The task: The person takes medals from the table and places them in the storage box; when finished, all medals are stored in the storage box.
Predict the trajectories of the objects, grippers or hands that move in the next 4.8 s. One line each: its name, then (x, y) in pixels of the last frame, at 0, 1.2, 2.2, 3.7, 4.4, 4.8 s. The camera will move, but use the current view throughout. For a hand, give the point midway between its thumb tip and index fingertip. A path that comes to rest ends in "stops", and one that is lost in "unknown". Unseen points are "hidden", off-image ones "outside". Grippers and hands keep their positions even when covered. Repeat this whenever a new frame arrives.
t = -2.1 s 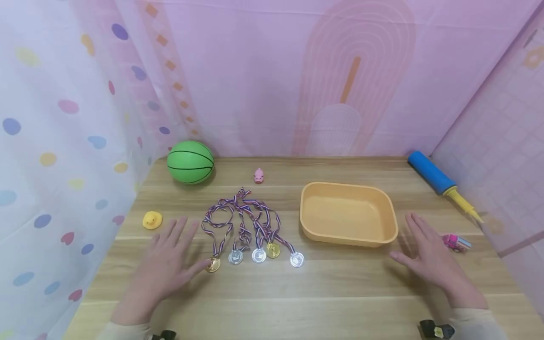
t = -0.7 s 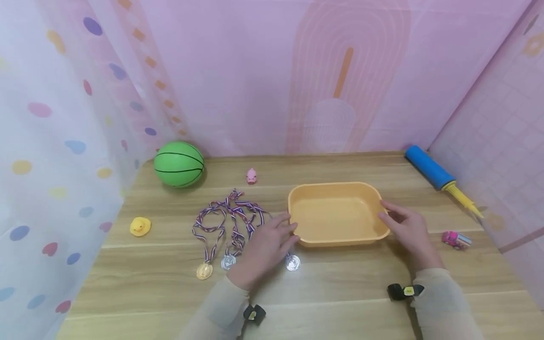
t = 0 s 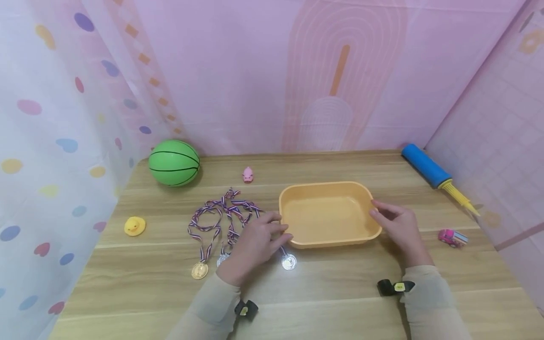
silver medal with striped ribbon: (289, 262) (289, 262) (287, 256) (280, 253) (257, 222) (252, 197)
left hand: (278, 231) (270, 224) (277, 254) (272, 251) (245, 213) (239, 186)

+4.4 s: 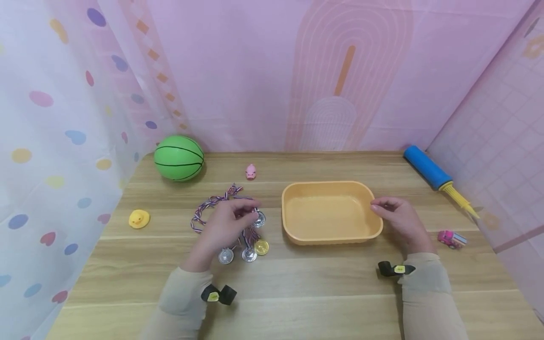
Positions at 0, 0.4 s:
silver medal with striped ribbon: (259, 218) (256, 194)
left hand: (248, 209) (243, 182)

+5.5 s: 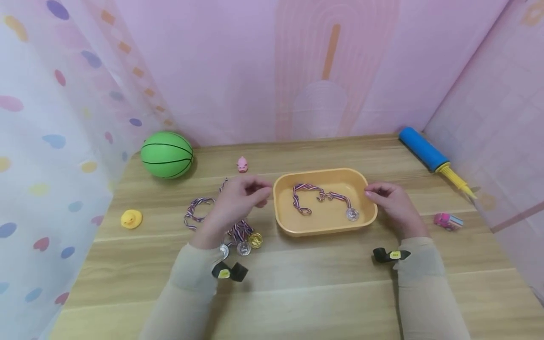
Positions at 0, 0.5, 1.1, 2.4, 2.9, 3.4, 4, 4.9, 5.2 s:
shiny gold medal with striped ribbon: (255, 240) (255, 240) (254, 239) (253, 232) (254, 229) (255, 227) (254, 220) (241, 187) (238, 166)
left hand: (260, 190) (239, 234) (238, 236) (239, 226) (243, 234) (244, 229) (248, 223) (229, 179) (224, 158)

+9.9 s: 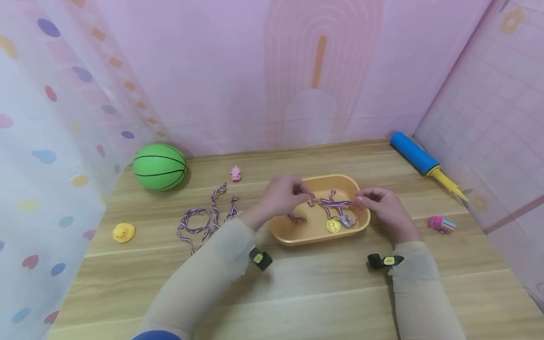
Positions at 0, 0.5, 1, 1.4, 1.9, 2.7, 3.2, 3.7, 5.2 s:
silver medal with striped ribbon: hidden (237, 249) (237, 249) (237, 248) (238, 246) (237, 246) (236, 248) (236, 248) (238, 201)
left hand: (296, 197) (224, 222) (228, 242) (225, 244) (227, 247) (226, 248) (225, 245) (225, 241) (225, 194)

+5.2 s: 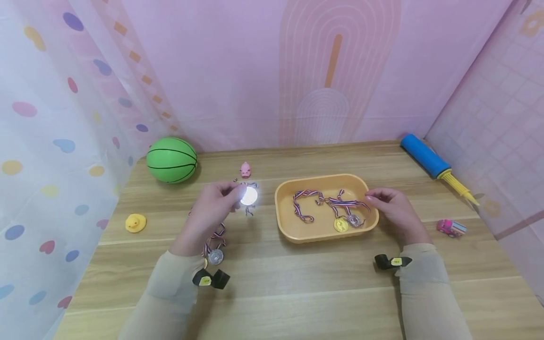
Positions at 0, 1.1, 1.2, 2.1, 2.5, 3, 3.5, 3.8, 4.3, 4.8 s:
silver medal with striped ribbon: (248, 195) (340, 183) (343, 182) (326, 221) (327, 225) stops
left hand: (235, 189) (326, 176) (329, 175) (310, 217) (308, 220) (306, 220) (302, 216) (288, 208) (230, 215) (209, 236)

